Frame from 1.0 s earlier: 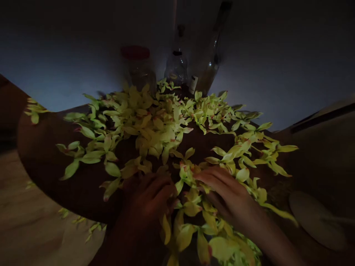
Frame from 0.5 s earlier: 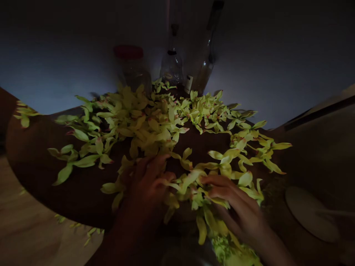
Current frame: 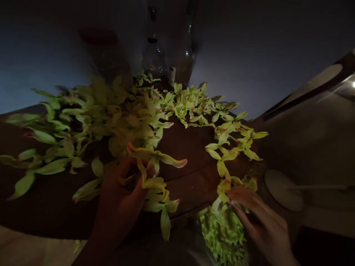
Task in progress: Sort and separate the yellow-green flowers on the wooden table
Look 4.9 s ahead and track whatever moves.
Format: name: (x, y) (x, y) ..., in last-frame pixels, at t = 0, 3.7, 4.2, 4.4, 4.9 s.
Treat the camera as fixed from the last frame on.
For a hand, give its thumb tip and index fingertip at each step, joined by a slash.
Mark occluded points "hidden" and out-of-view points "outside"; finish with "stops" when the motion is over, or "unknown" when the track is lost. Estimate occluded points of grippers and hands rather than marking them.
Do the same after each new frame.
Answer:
yellowish flower with curled petals: hidden (131, 209) (155, 207) (208, 197) hidden
red-tipped yellow flower: hidden (139, 154) (122, 179) (117, 188) (160, 175)
left hand: (154, 169)/(152, 169) (124, 163)/(123, 162) unknown

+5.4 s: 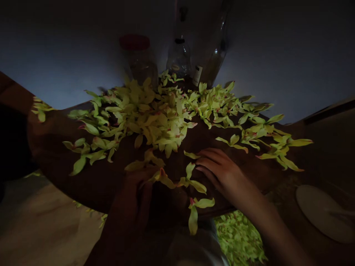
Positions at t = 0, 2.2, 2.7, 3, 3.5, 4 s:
red-tipped yellow flower: (163, 177) hidden hidden hidden (175, 90) (179, 92)

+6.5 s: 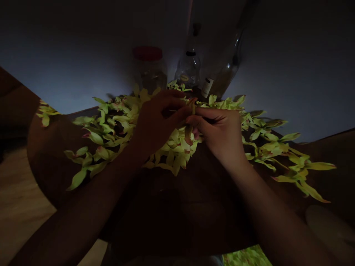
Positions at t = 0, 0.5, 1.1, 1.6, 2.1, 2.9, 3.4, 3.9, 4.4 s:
red-tipped yellow flower: (191, 117) (205, 102) (206, 95) (190, 104) (188, 102) (189, 108) (189, 106) (212, 101) (203, 98)
left hand: (189, 109)/(190, 111) (177, 96)/(177, 103) (170, 93)/(167, 90) (190, 109)/(191, 115) (186, 104)/(185, 114) (188, 109)/(191, 108) (189, 107)/(187, 110) (166, 94)/(167, 107) (185, 101)/(183, 102)
right hand: (186, 117)/(186, 127) (202, 101)/(205, 121) (204, 100)/(199, 112) (188, 116)/(181, 114) (189, 110)/(187, 123) (186, 118)/(182, 112) (187, 115)/(182, 109) (217, 96)/(210, 110) (205, 104)/(202, 97)

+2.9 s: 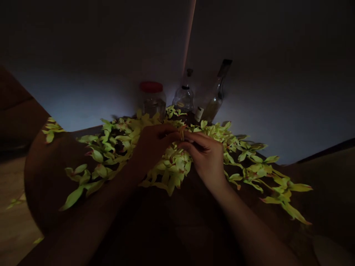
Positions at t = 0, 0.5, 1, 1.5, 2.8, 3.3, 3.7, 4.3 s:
red-tipped yellow flower: (183, 134) (183, 132) (201, 129) (193, 127) (181, 135) (191, 140) (228, 125) hidden
small yellow-green flower: hidden hidden hidden hidden hidden hidden (154, 121) (181, 132)
left hand: (182, 135)/(184, 134) (183, 133)/(181, 134) (165, 121)/(165, 131) (179, 128)/(178, 129) (180, 135)/(176, 138) (178, 131)/(177, 137) (152, 118)/(150, 123) (179, 134)/(180, 135)
right hand: (180, 142)/(177, 137) (181, 139)/(177, 135) (205, 125)/(200, 135) (195, 131)/(193, 126) (179, 142)/(177, 138) (190, 134)/(186, 137) (221, 122)/(223, 127) (182, 141)/(181, 129)

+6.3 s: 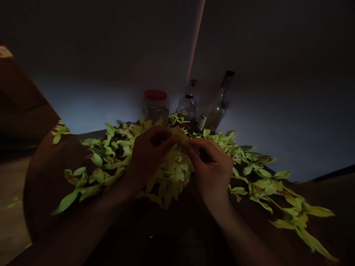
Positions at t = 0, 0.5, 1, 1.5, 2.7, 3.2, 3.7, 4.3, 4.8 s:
yellow-green flower: (180, 136) (181, 140) (180, 150) (180, 148) (202, 134) (199, 146) (187, 144) hidden hidden
left hand: (177, 139)/(173, 139) (177, 141)/(174, 141) (178, 148)/(181, 149) (181, 143)/(174, 145) unknown
right hand: (186, 145)/(184, 145) (180, 147)/(176, 142) (180, 154)/(178, 155) (180, 153)/(176, 155) (198, 136)/(195, 136) (195, 137)/(193, 147) (181, 146)/(187, 154) (224, 127)/(231, 124) (214, 129)/(204, 134)

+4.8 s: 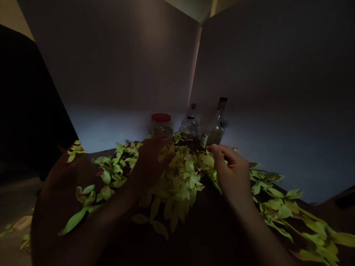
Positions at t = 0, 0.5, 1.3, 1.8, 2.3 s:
left hand: (173, 153)/(174, 143) (169, 154)/(171, 155) unknown
right hand: (214, 146)/(206, 150) (192, 171)/(185, 173) (203, 152)/(201, 162) (192, 168)/(188, 160) (205, 152)/(202, 148)

